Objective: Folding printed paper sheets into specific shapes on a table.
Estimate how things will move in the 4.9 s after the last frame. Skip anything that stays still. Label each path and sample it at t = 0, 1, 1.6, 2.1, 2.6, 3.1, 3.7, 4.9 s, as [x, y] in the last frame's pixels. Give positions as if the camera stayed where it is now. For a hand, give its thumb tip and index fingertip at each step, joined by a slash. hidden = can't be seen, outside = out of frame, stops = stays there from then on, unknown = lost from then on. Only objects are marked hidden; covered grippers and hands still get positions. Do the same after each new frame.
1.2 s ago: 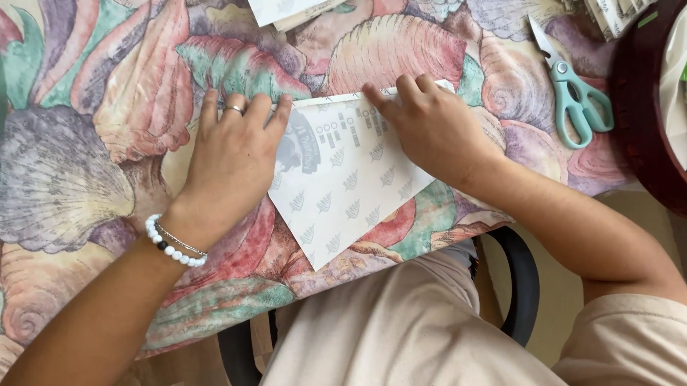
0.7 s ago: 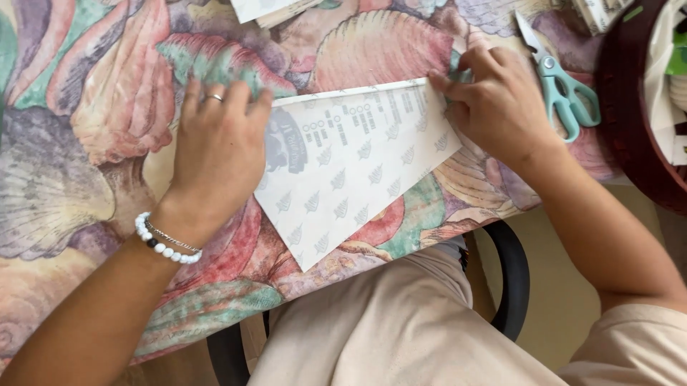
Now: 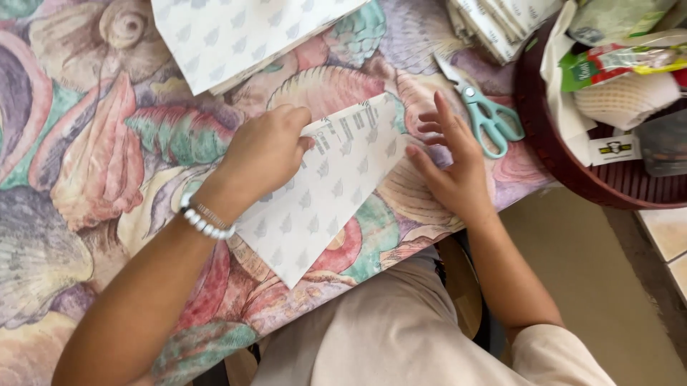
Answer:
white leaf-printed paper sheet: [317, 182] [324, 143] [334, 176] [330, 160] [343, 173] [345, 172] [338, 176] [338, 177]
left hand: [305, 144]/[307, 130] [294, 214]/[270, 172] [242, 169]/[240, 151] [235, 182]/[236, 167] [262, 231]/[268, 218] [260, 232]/[262, 230] [255, 232]/[255, 232] [256, 225]/[263, 220]
right hand: [411, 146]/[441, 93] [362, 161]/[396, 50] [323, 141]/[261, 121] [310, 264]/[297, 238] [305, 267]/[300, 239] [296, 225]/[295, 217] [339, 209]/[324, 205] [384, 189]/[371, 190]

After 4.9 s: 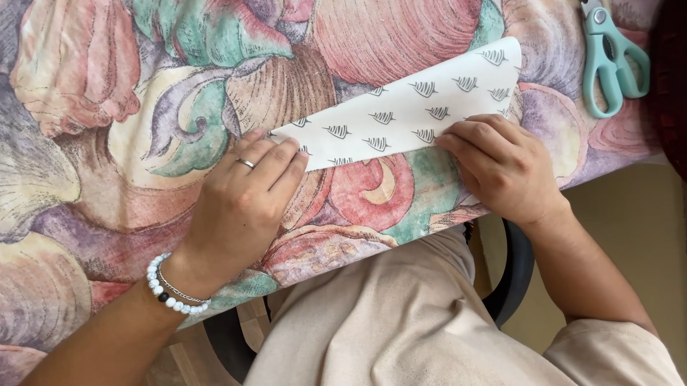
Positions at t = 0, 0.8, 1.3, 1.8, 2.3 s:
left hand: [293, 162]/[302, 156] [303, 170]/[308, 157] [293, 172]/[302, 171] [303, 169]/[319, 161] [303, 173]/[317, 164]
right hand: [460, 138]/[442, 136] [481, 133]/[471, 135] [409, 157]/[399, 151] [450, 141]/[431, 139] [442, 145]/[435, 139]

